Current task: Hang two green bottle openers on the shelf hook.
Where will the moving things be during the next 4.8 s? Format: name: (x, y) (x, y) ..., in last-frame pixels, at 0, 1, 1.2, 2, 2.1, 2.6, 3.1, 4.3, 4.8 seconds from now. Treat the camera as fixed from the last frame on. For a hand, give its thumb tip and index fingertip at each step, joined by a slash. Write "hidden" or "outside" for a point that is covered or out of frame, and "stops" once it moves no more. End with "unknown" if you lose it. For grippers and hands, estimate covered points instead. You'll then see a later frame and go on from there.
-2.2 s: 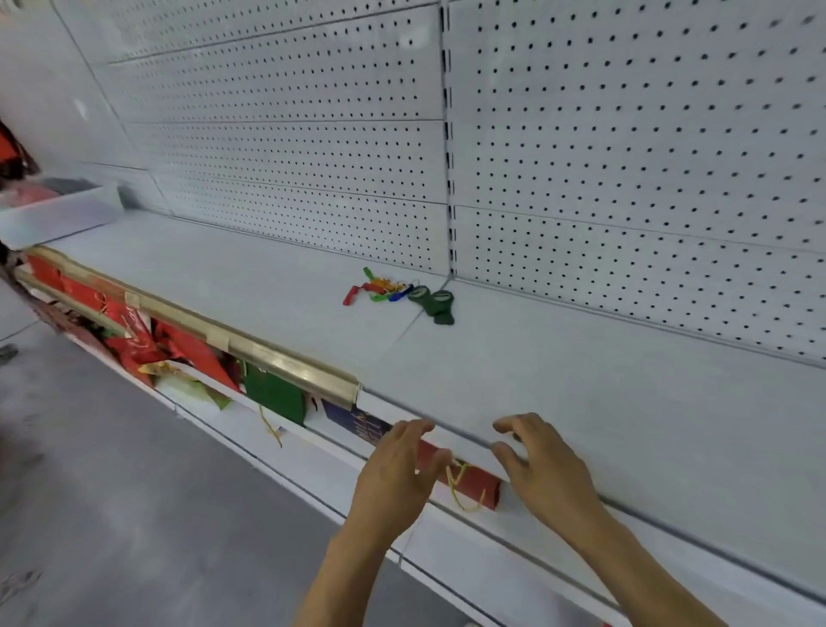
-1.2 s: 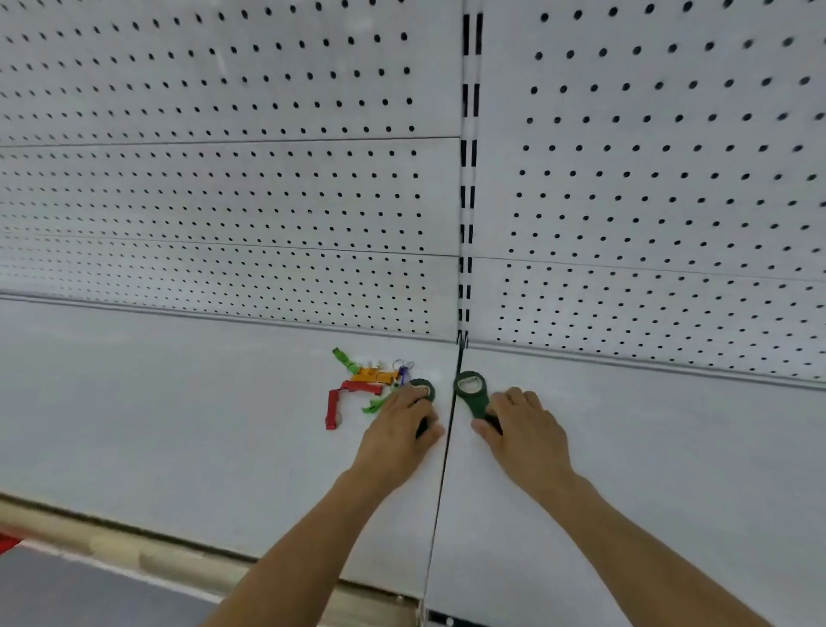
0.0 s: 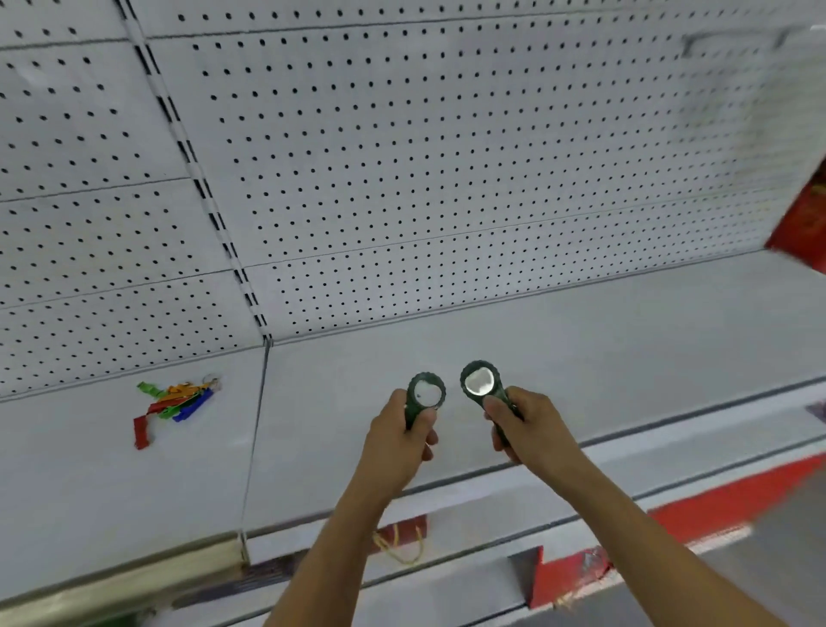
dark green bottle opener: (487, 387) outside outside outside outside outside outside hidden hidden
dark green bottle opener: (423, 396) outside outside outside outside outside outside outside outside
left hand: (427, 410)/(425, 413) outside outside outside outside outside outside outside outside
right hand: (489, 401)/(497, 426) outside outside outside outside outside outside outside outside

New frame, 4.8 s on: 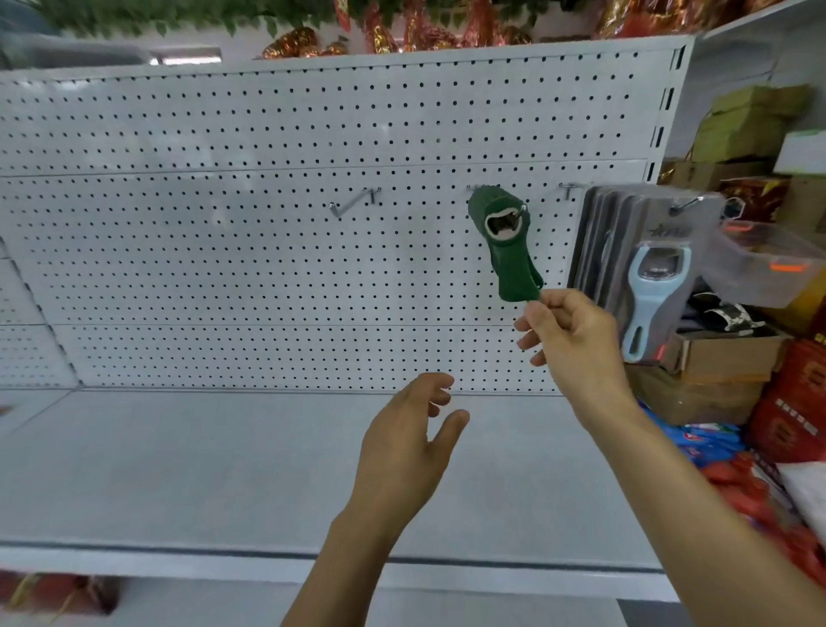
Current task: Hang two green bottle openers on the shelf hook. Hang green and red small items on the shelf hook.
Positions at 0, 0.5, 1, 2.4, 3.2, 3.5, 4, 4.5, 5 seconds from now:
green keychain opener: hidden hidden hidden outside outside outside outside outside (110, 451)
red keychain opener: hidden outside outside outside hidden hidden hidden outside (112, 433)
left hand: (465, 408)/(454, 376) (399, 557)/(381, 512) outside/(136, 589) outside outside outside outside outside (140, 465)/(167, 435)
right hand: (534, 303)/(528, 301) (426, 550)/(422, 517) (175, 616)/(186, 584) outside outside outside outside (17, 486)/(8, 492) (161, 420)/(162, 428)

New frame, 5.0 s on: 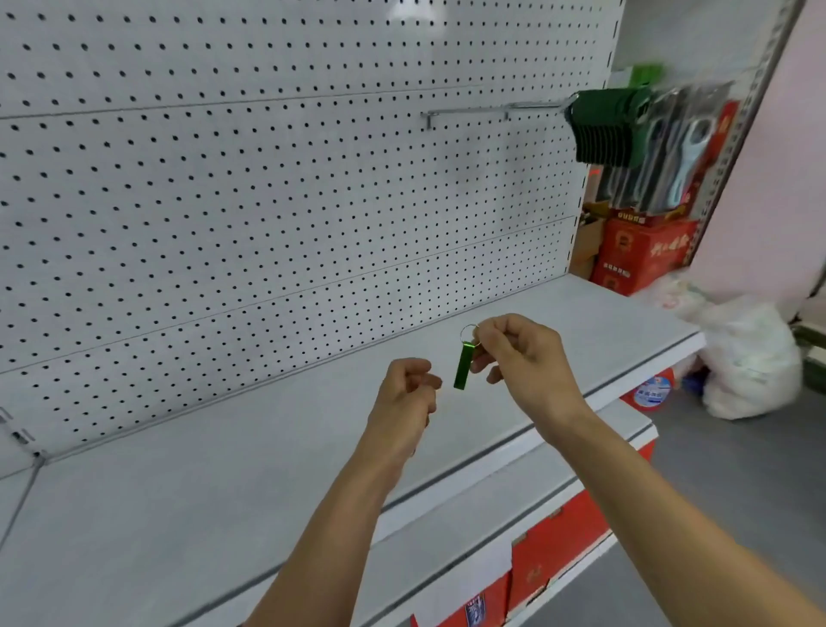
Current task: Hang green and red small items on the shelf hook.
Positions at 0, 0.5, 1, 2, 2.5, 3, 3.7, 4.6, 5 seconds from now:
green keychain opener: (463, 366) (528, 218) (566, 141) (501, 149) stops
red keychain opener: (384, 382) (444, 289) (455, 249) (467, 223) (475, 231) (517, 221) (567, 143) (521, 150) (520, 149)
left hand: (428, 397)/(434, 362) (457, 285)/(466, 277) (471, 241)/(480, 249) (477, 206)/(490, 216) (477, 212)/(491, 224) (522, 205)/(519, 230) (563, 188)/(560, 175) (532, 235)/(522, 224) (529, 255)/(507, 233)
right hand: (482, 327)/(473, 338) (546, 179)/(538, 186) (583, 97)/(578, 105) (531, 157)/(527, 157) (509, 250)/(512, 240) (534, 198)/(537, 205) (581, 94)/(590, 91) (529, 112)/(532, 111) (549, 149)/(542, 130)

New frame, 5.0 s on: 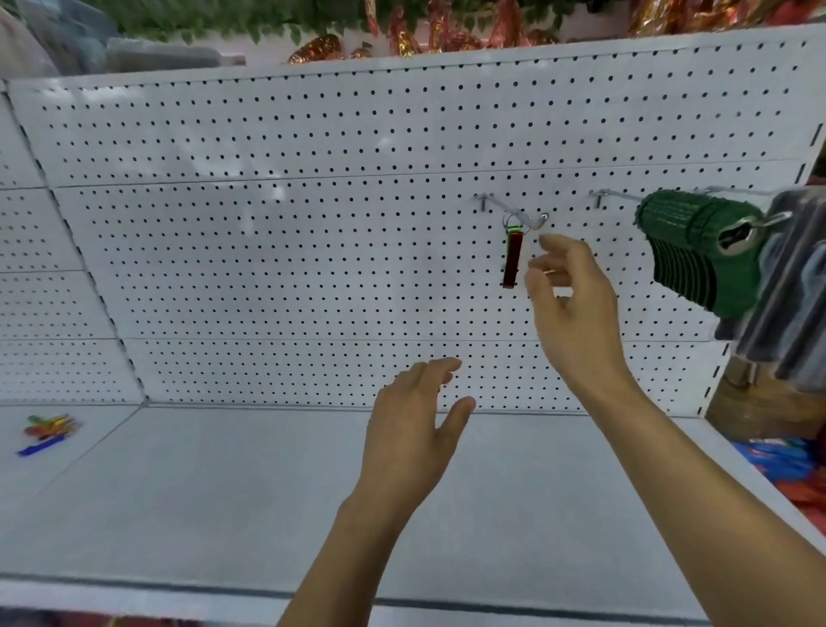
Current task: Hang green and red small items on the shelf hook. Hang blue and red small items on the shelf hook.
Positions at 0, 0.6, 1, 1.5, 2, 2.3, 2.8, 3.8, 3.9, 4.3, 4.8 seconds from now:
blue keychain opener: (41, 445) (41, 445) (41, 445) (41, 445) (41, 445) (41, 445) (35, 452) outside outside (77, 514) (312, 502)
red keychain opener: (39, 432) (39, 432) (39, 432) (39, 432) (39, 432) (39, 432) (37, 440) outside outside (22, 537) (257, 532)
left hand: (471, 394)/(461, 357) (347, 571)/(329, 530) (109, 600)/(112, 565) outside outside (21, 439)/(42, 420) (17, 443)/(29, 436) outside outside (66, 528)/(66, 542) (306, 521)/(311, 522)
right hand: (537, 268)/(538, 242) (377, 561)/(375, 520) (172, 587)/(179, 559) (22, 529)/(25, 517) (54, 442)/(48, 421) (64, 439)/(62, 432) (48, 445)/(48, 452) outside outside (92, 498)/(94, 501) (338, 475)/(330, 482)

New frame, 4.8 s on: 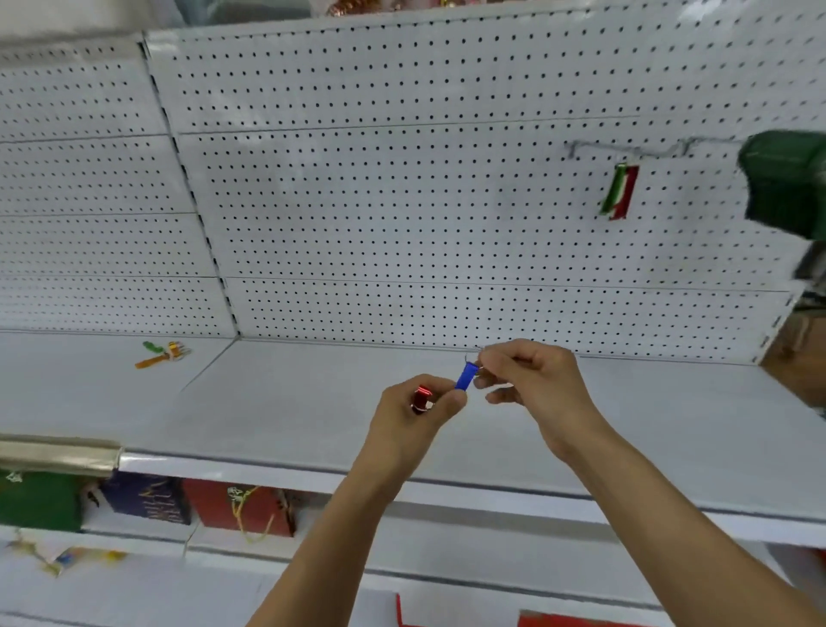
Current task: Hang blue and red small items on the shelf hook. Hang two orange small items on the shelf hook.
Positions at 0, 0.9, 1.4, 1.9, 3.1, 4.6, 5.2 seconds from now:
blue keychain opener: (466, 376) (674, 191) (637, 196) (630, 194) stops
red keychain opener: (421, 398) (540, 321) (524, 294) (523, 292) (629, 256) (637, 198) (637, 198)
left hand: (461, 391)/(463, 393) (540, 323)/(568, 314) (524, 307)/(548, 286) (525, 267)/(551, 277) (616, 268)/(629, 272) (520, 397)/(505, 371) (304, 493)/(297, 465)
right hand: (486, 358)/(479, 364) (699, 146)/(691, 151) (657, 158)/(651, 166) (656, 182)/(675, 168) (646, 213)/(648, 217) (572, 346)/(570, 323) (343, 488)/(344, 466)

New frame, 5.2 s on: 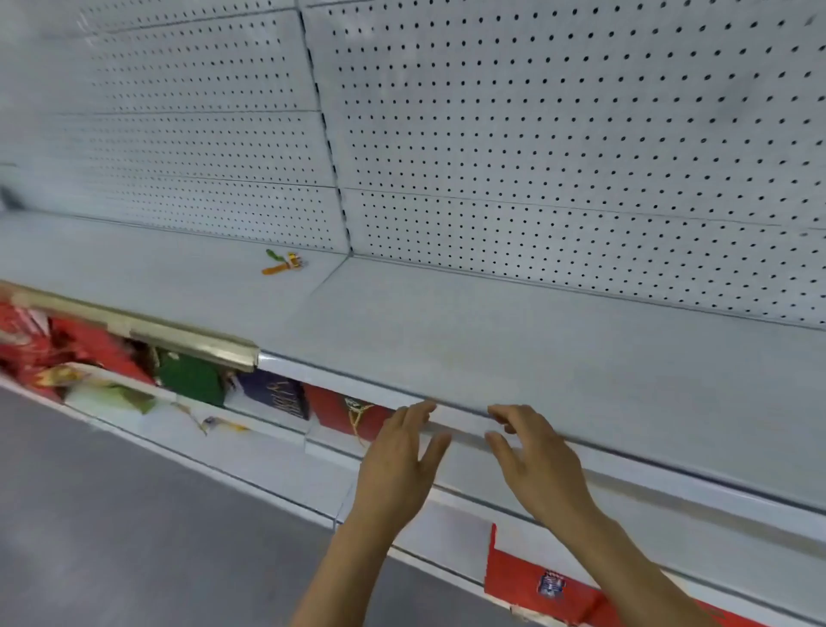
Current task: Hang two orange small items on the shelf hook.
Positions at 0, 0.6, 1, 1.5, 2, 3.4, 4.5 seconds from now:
orange keychain opener: (293, 260) (293, 260) (293, 260) (293, 260) (289, 264) (337, 417) outside
orange keychain opener: (275, 269) (275, 269) (275, 269) (283, 267) (268, 259) (352, 387) outside
left hand: (450, 432)/(437, 400) (216, 337)/(223, 327) (236, 282)/(242, 277) (277, 263)/(279, 251) (258, 258)/(259, 259) (355, 400)/(345, 431) outside
right hand: (488, 434)/(487, 410) (278, 337)/(280, 329) (279, 271)/(283, 268) (287, 258)/(298, 258) (292, 262)/(299, 265) (373, 408)/(368, 407) outside

